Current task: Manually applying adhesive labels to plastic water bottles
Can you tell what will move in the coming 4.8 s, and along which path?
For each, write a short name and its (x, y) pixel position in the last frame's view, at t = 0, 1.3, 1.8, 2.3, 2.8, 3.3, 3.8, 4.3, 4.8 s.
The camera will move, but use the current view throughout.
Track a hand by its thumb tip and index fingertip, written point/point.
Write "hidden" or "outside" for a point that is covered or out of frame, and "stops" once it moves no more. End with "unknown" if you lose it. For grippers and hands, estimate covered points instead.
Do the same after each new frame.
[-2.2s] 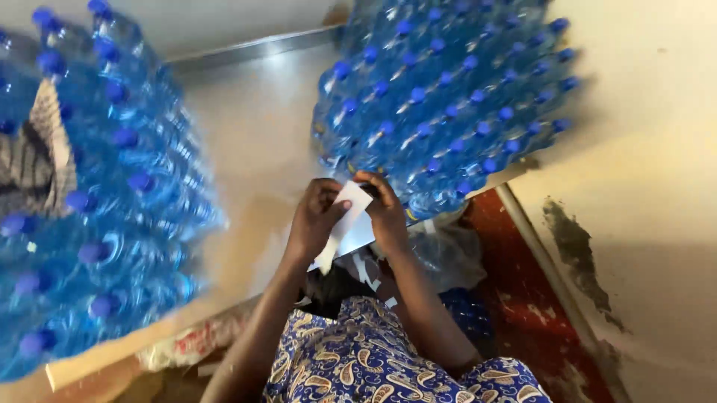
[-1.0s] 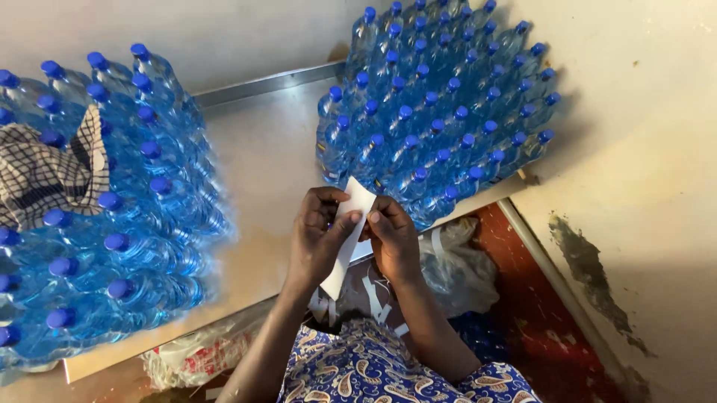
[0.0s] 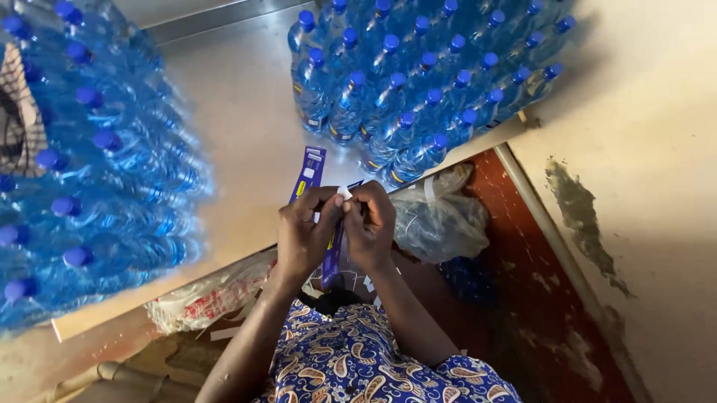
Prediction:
purple adhesive label: (337, 233) (411, 259) (354, 240) (307, 180) (346, 246) (616, 315) (459, 209) (353, 232) (234, 206)
clear water bottle with blue cap: hidden hidden hidden hidden hidden hidden hidden (203, 176) (238, 175)
left hand: (337, 195)/(342, 198) (429, 262)/(430, 257) (343, 210)/(343, 210) (325, 213)/(299, 200) (339, 227)/(337, 227) (307, 301)/(298, 292) (195, 241)/(161, 229) (223, 180)/(172, 172) (256, 222)/(243, 203)
right hand: (346, 197)/(351, 205) (441, 270)/(427, 260) (406, 256)/(404, 256) (351, 261)/(366, 240) (347, 241)/(354, 227) (632, 383)/(642, 382) (493, 247)/(486, 239) (375, 262)/(395, 251) (263, 202)/(265, 199)

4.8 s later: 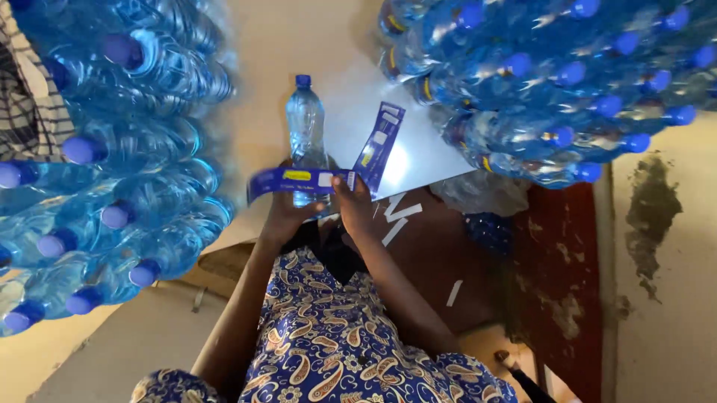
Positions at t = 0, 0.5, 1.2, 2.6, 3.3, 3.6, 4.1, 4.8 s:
purple adhesive label: (303, 179) (305, 196) (306, 191) (280, 212) (388, 276) (431, 293) hidden hidden
clear water bottle with blue cap: (306, 137) (307, 139) (307, 139) (295, 174) (414, 238) (487, 258) (449, 187) (450, 105)
left hand: (327, 204)/(311, 174) (289, 191)/(282, 187) (286, 188)/(284, 188) (271, 199)/(266, 206) (364, 240)/(364, 242) (450, 339)/(433, 261) (437, 199)/(430, 156) (447, 140)/(434, 86)
right hand: (336, 180)/(338, 174) (340, 187)/(340, 185) (340, 178)/(342, 184) (288, 147)/(296, 150) (466, 199)/(413, 200) (528, 256)/(491, 196) (424, 205)/(480, 172) (379, 226)/(392, 210)

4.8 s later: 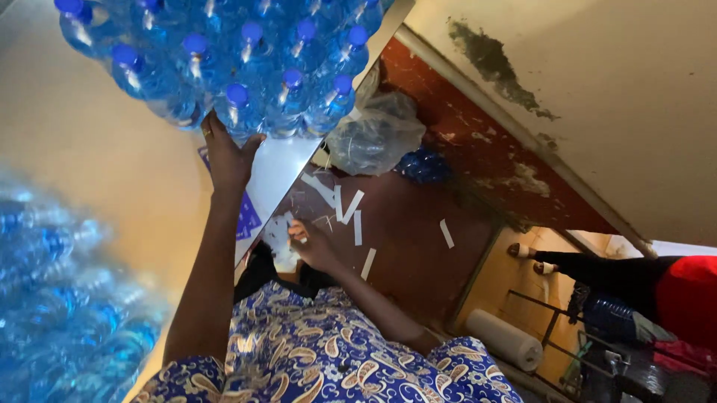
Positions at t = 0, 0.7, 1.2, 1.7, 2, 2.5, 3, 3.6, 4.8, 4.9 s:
clear water bottle with blue cap: (237, 114) (257, 122) stops
purple adhesive label: (241, 210) (235, 195) (247, 216) (288, 212) (312, 227) (366, 246) (432, 226) (430, 252) (360, 249) (364, 225)
left hand: (266, 139)/(216, 110) (226, 213)/(219, 199) (234, 177)/(246, 164) (294, 196)/(275, 163) (325, 220)/(297, 190) (370, 250)/(358, 237) (203, 201)/(210, 212) (432, 254)/(414, 220) (326, 231)/(311, 222) (343, 221)/(337, 218)
right hand: (289, 240)/(291, 220) (243, 199)/(250, 190) (254, 217)/(246, 212) (309, 209)/(306, 192) (331, 205)/(328, 202) (359, 239)/(356, 239) (484, 222)/(483, 219) (454, 242)/(453, 240) (378, 250)/(382, 266) (368, 272)/(376, 256)

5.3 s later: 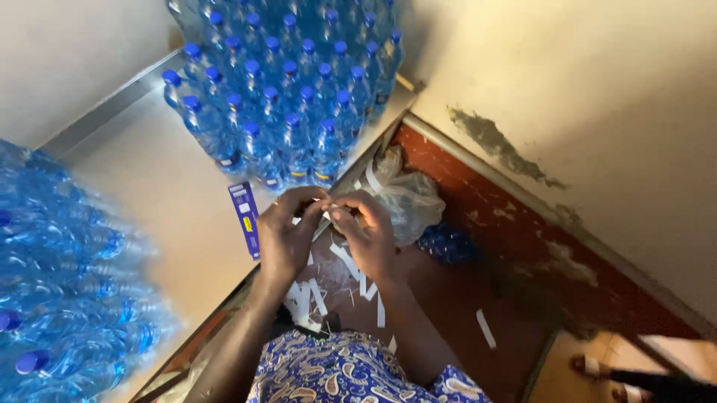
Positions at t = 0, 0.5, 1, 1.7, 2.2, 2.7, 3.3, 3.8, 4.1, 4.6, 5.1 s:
purple adhesive label: (326, 208) (328, 208) (555, 175) (471, 196) (281, 269) (215, 277) (218, 284) (214, 280) (214, 280) (204, 286) (199, 299)
clear water bottle with blue cap: hidden hidden hidden (109, 341) (192, 276) (209, 242) (209, 237) (209, 237) (209, 237) (197, 248) (190, 262)
left hand: (328, 200)/(321, 194) (244, 183)/(239, 182) (345, 278)/(343, 283) (131, 325)/(73, 369) (207, 268)/(169, 276) (223, 269)/(215, 263) (205, 277)/(203, 281) (197, 270)/(195, 276) (200, 268)/(197, 275) (189, 281)/(190, 290) (194, 296)/(200, 290)
right hand: (335, 205)/(331, 199) (377, 196)/(378, 191) (570, 226)/(545, 225) (531, 217)/(508, 206) (306, 272)/(311, 261) (235, 261)/(242, 263) (250, 269)/(261, 265) (248, 265)/(262, 261) (249, 266)/(263, 262) (220, 264)/(222, 258) (208, 301)/(212, 267)

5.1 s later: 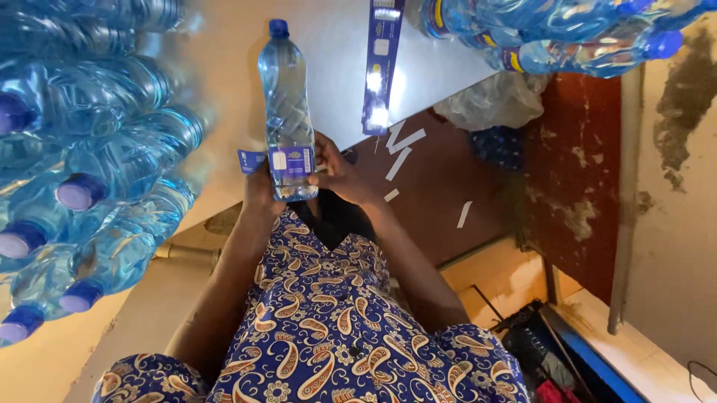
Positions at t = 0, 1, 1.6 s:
purple adhesive label: (286, 161) (381, 211) hidden
clear water bottle with blue cap: (287, 112) (430, 170) (498, 86)
left hand: (275, 147)/(281, 141) (379, 238)/(365, 189) (405, 95)/(394, 76)
right hand: (307, 183)/(312, 129) (486, 151)/(433, 96) (478, 94)/(534, 88)

